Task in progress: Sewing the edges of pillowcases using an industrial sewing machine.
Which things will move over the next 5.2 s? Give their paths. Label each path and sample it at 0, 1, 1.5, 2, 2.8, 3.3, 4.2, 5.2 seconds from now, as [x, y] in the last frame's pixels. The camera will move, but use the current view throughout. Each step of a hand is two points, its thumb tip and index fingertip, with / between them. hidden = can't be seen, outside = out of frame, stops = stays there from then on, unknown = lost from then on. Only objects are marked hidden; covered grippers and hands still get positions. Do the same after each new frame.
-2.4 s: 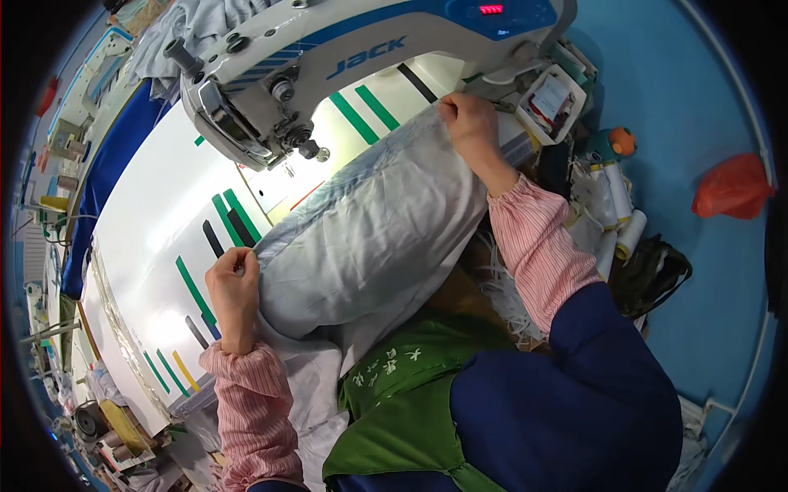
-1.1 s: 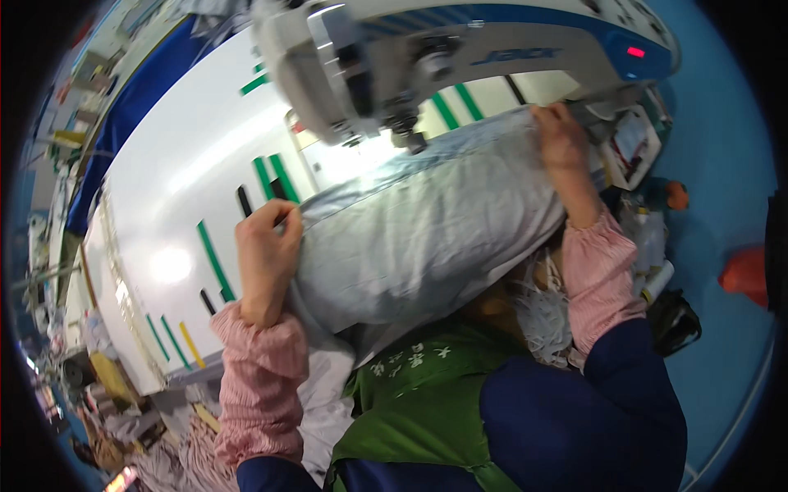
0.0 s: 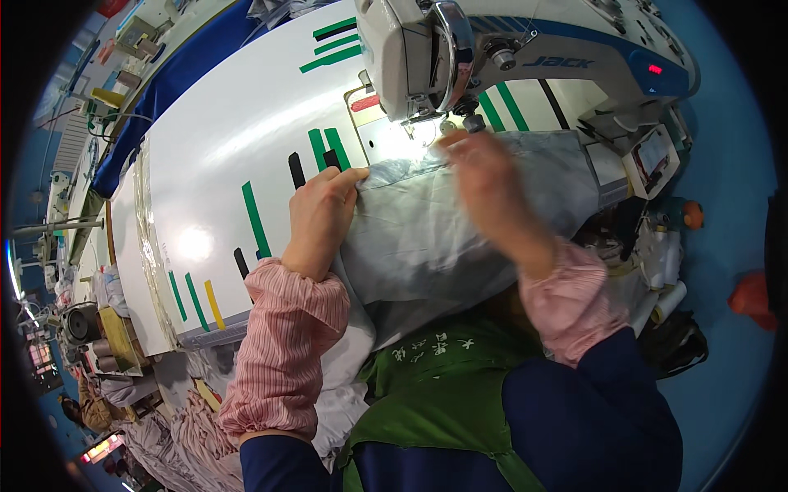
pale grey pillowcase: [431, 234] [450, 236] [447, 230] [447, 222] [451, 227] [450, 233] [448, 218] [431, 248]
left hand: [352, 186]/[363, 175] [391, 152]/[399, 141] [386, 142]/[382, 138] [374, 129]/[365, 131] [386, 142]/[379, 140] [387, 143]/[383, 136] [369, 121]/[362, 122] [359, 396]/[351, 375]
right hand: [468, 158]/[451, 137] [443, 148]/[421, 135] [443, 140]/[420, 131] [444, 126]/[447, 125] [445, 119]/[447, 112] [435, 157]/[427, 152] [442, 133]/[446, 137] [455, 127]/[427, 112]

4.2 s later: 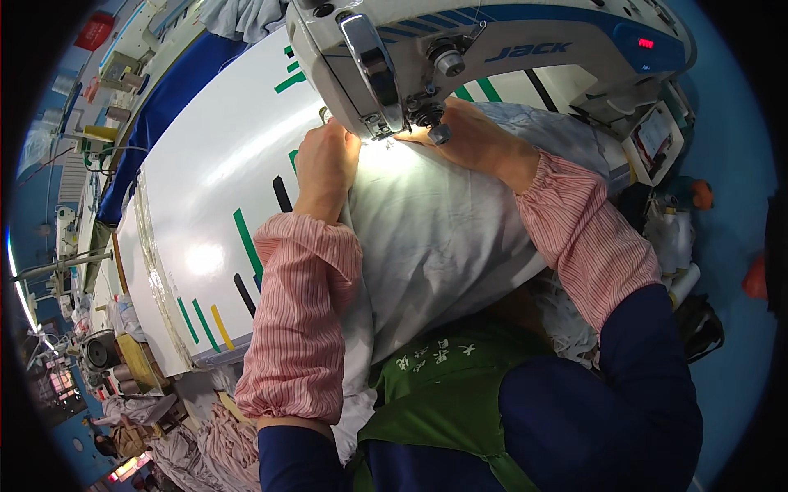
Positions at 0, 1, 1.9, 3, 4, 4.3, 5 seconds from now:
pale grey pillowcase: [441, 224] [428, 254] [287, 215] [257, 173] [308, 253] [323, 258] [336, 263]
left hand: [351, 134]/[344, 135] [373, 401]/[365, 381] [205, 109]/[209, 92] [380, 201]/[397, 166] [434, 292]/[459, 264] [459, 322]/[471, 290] [470, 308]/[472, 297]
right hand: [425, 137]/[430, 141] [439, 129]/[408, 117] [374, 281]/[367, 245] [430, 251]/[423, 220] [459, 284]/[454, 283] [471, 297]/[462, 301] [478, 304]/[469, 316]

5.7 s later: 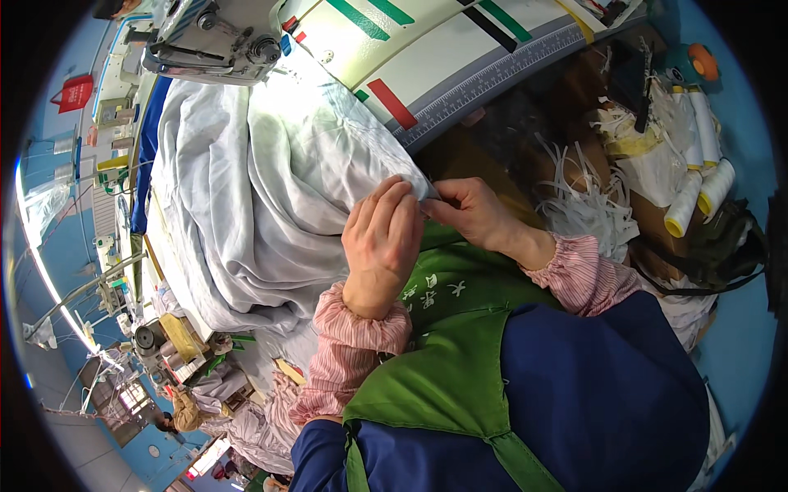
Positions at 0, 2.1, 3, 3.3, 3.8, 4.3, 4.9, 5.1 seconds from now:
pale grey pillowcase: [265, 191] [211, 144] [226, 172] [234, 171] [241, 160] [254, 151] [232, 172] [225, 169]
left hand: [410, 209]/[410, 196] [292, 99]/[289, 79] [349, 152]/[343, 130] [347, 149]/[338, 131] [332, 139]/[336, 120] [330, 140]/[333, 127] [337, 154]/[342, 128] [337, 155]/[341, 132]
right hand: [423, 205]/[428, 214] [336, 107]/[330, 104] [377, 151]/[365, 138] [387, 125]/[370, 113] [373, 140]/[359, 118] [367, 167]/[362, 133] [360, 137]/[340, 120] [364, 133]/[341, 121]

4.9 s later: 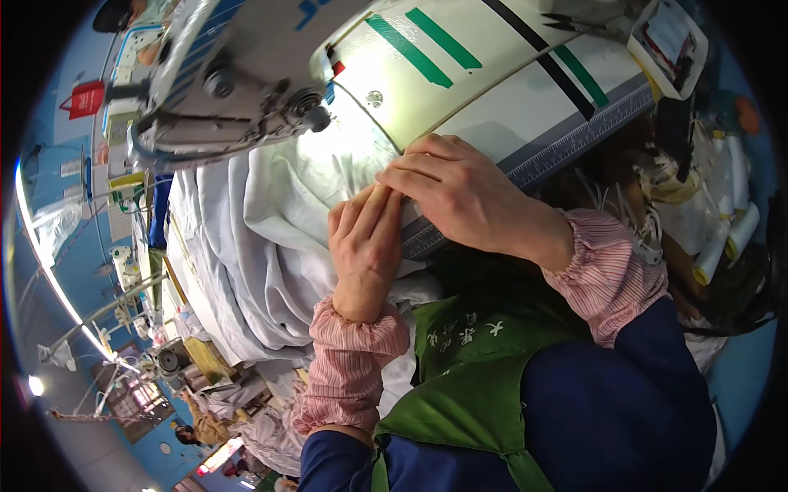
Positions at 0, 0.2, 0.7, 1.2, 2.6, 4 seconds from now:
pale grey pillowcase: [271, 240] [241, 247] [195, 246] [184, 247] [177, 239] [187, 272]
left hand: [387, 215]/[394, 187] [388, 216]/[394, 193] [390, 208]/[382, 180] [371, 181]/[369, 164] [337, 142]/[334, 131] [337, 140]/[333, 125]
right hand: [418, 204]/[395, 184] [421, 196]/[394, 181] [422, 195]/[405, 183] [413, 171]/[387, 160] [388, 128]/[376, 119] [382, 111]/[371, 103]

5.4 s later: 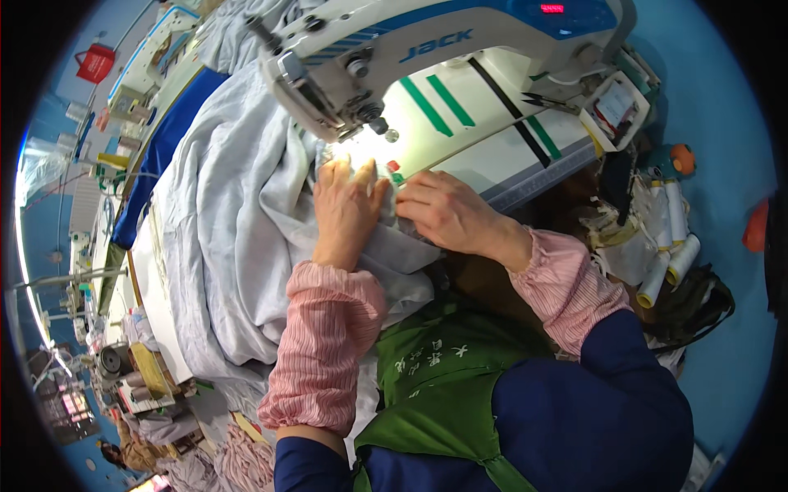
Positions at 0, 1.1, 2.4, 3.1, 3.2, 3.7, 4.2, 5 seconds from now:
pale grey pillowcase: [252, 215] [278, 216] [278, 216] [242, 214] [242, 212] [238, 204] [242, 193] [241, 196]
left hand: [383, 184]/[370, 160] [442, 159]/[434, 145] [258, 217]/[261, 214] [354, 175]/[356, 172] [353, 175]/[356, 169] [347, 177]/[354, 160] stops
right hand: [415, 212]/[409, 208] [419, 66]/[424, 56] [455, 65]/[455, 63] [410, 142]/[401, 122] [396, 177]/[385, 153] [396, 159]/[412, 123] [392, 173]/[405, 135] [396, 168]/[418, 126]

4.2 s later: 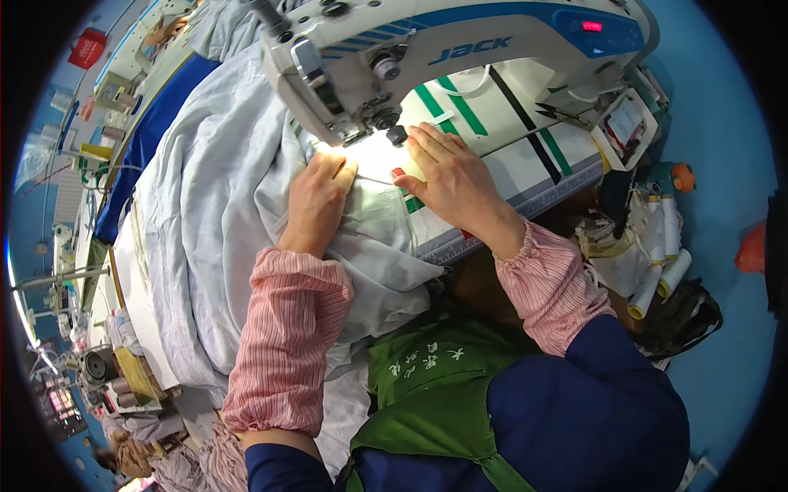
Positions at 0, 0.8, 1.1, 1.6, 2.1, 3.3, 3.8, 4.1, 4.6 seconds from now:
pale grey pillowcase: [234, 209] [233, 213] [227, 216] [227, 216] [222, 217] [227, 216] [231, 212] [227, 211] [204, 249]
left hand: [345, 181]/[355, 163] [346, 180]/[356, 160] [345, 176]/[355, 156] [344, 167]/[351, 155] [348, 175]/[357, 159] [355, 159]/[349, 153] [357, 173]/[356, 163] [351, 160]/[348, 157] [350, 146]/[341, 138]
right hand: [396, 180]/[411, 139] [400, 175]/[425, 130] [401, 172]/[424, 130] [387, 135]/[391, 127] [384, 137]/[390, 128] [383, 183]/[383, 171] [381, 199]/[377, 184] [381, 194]/[376, 178] [389, 173]/[389, 166]

